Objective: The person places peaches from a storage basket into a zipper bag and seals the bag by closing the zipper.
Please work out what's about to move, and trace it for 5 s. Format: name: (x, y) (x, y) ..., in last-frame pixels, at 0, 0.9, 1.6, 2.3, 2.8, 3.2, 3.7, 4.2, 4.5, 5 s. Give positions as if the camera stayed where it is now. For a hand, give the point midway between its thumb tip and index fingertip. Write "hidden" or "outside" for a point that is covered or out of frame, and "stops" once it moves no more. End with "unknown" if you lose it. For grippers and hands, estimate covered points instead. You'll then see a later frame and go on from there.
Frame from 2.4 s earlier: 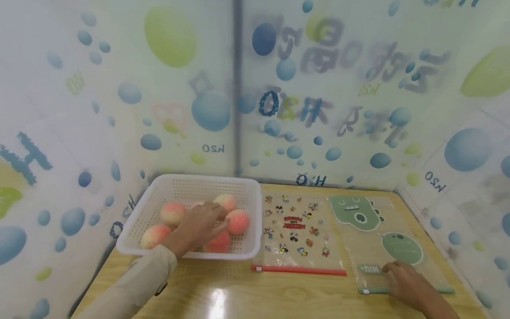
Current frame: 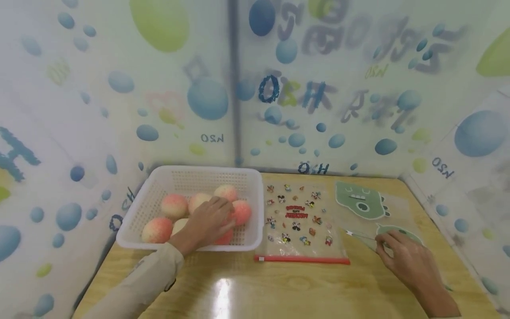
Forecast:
clear zipper bag with green dinosaur print: (382, 228) (368, 233) (365, 239) (361, 242) (360, 246) (359, 247) (359, 248) (359, 249) (359, 248) (356, 245)
left hand: (229, 217) (256, 215) (278, 221) (296, 238) (309, 251) (312, 252) (315, 252) (315, 247) (313, 244) (313, 239)
right hand: (375, 243) (348, 248) (334, 255) (325, 256) (320, 255) (319, 253) (319, 253) (321, 250) (319, 263) (332, 271)

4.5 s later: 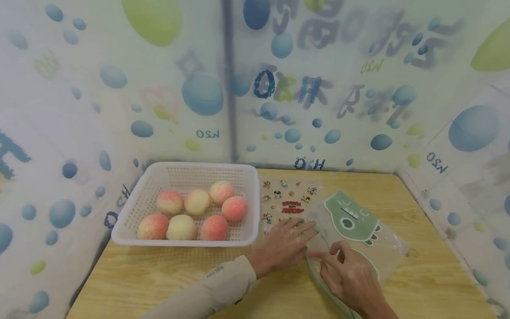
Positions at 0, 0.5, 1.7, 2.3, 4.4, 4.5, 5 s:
left hand: (308, 239) (309, 235) (304, 229) (304, 225) (222, 222) (223, 222) (221, 225)
right hand: (315, 258) (328, 266) (336, 252) (340, 262) (325, 254) stops

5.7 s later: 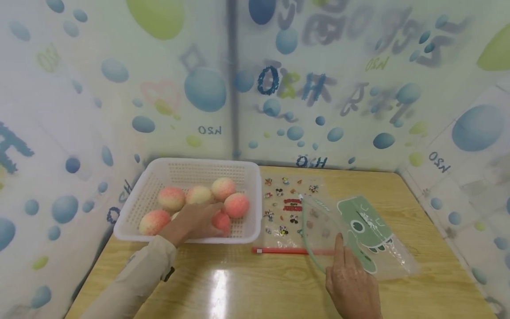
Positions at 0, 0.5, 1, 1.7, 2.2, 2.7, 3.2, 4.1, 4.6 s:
pink and yellow peach: (218, 222) (220, 221) (225, 217) (242, 212) (255, 214) (271, 219) (293, 232) (311, 243) (324, 254)
left hand: (225, 220) (222, 220) (226, 217) (242, 212) (254, 216) (272, 222) (293, 236) (311, 246) (311, 245)
right hand: (331, 252) (330, 251) (330, 252) (330, 253) (326, 254) (325, 254) (323, 254) (319, 255) (322, 251)

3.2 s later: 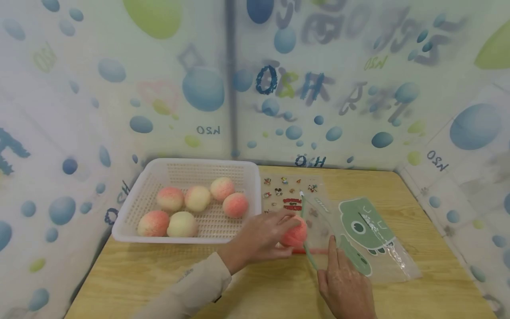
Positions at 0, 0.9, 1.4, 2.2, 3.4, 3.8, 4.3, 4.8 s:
pink and yellow peach: (293, 231) (311, 242) (324, 253) stops
left hand: (293, 235) (311, 245) (312, 244) (280, 224) (241, 204) (240, 205) (239, 209) (237, 208)

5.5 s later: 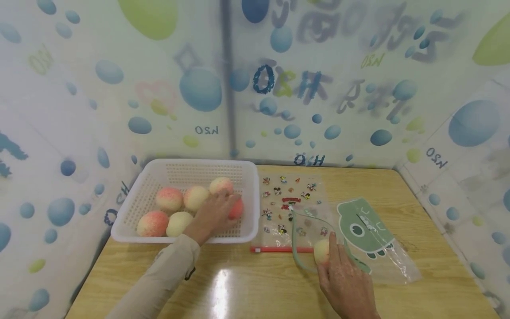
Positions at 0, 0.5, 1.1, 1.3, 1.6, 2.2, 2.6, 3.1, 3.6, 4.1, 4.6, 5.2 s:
pink and yellow peach: (233, 207) (233, 208) (234, 210) (234, 208) (237, 202) (240, 197) (242, 195) (246, 195) (249, 197) (256, 200) (271, 208) (287, 221)
left hand: (234, 208) (232, 209) (233, 211) (234, 208) (237, 203) (238, 198) (237, 197) (242, 197) (245, 199) (253, 203) (267, 212) (283, 224)

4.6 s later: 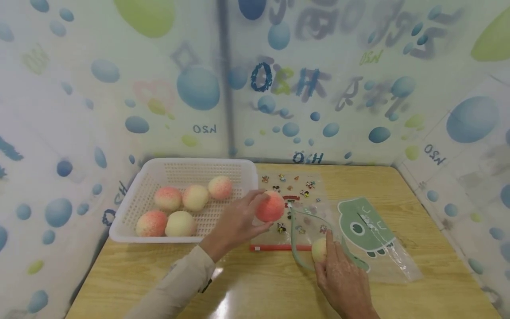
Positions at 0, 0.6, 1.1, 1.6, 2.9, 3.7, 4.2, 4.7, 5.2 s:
pink and yellow peach: (324, 251) (324, 251) (324, 251) (324, 251) (324, 251) (324, 251) (328, 249) (333, 246) (348, 251)
pink and yellow peach: (270, 206) (287, 219) (295, 229) (301, 234) (306, 228) (306, 228) (319, 224) (321, 222) (330, 224)
left hand: (266, 210) (283, 222) (292, 233) (300, 237) (286, 236) (288, 232) (299, 231) (305, 230) (316, 221)
right hand: (320, 246) (320, 246) (319, 246) (317, 246) (316, 246) (319, 245) (323, 243) (335, 239) (362, 226)

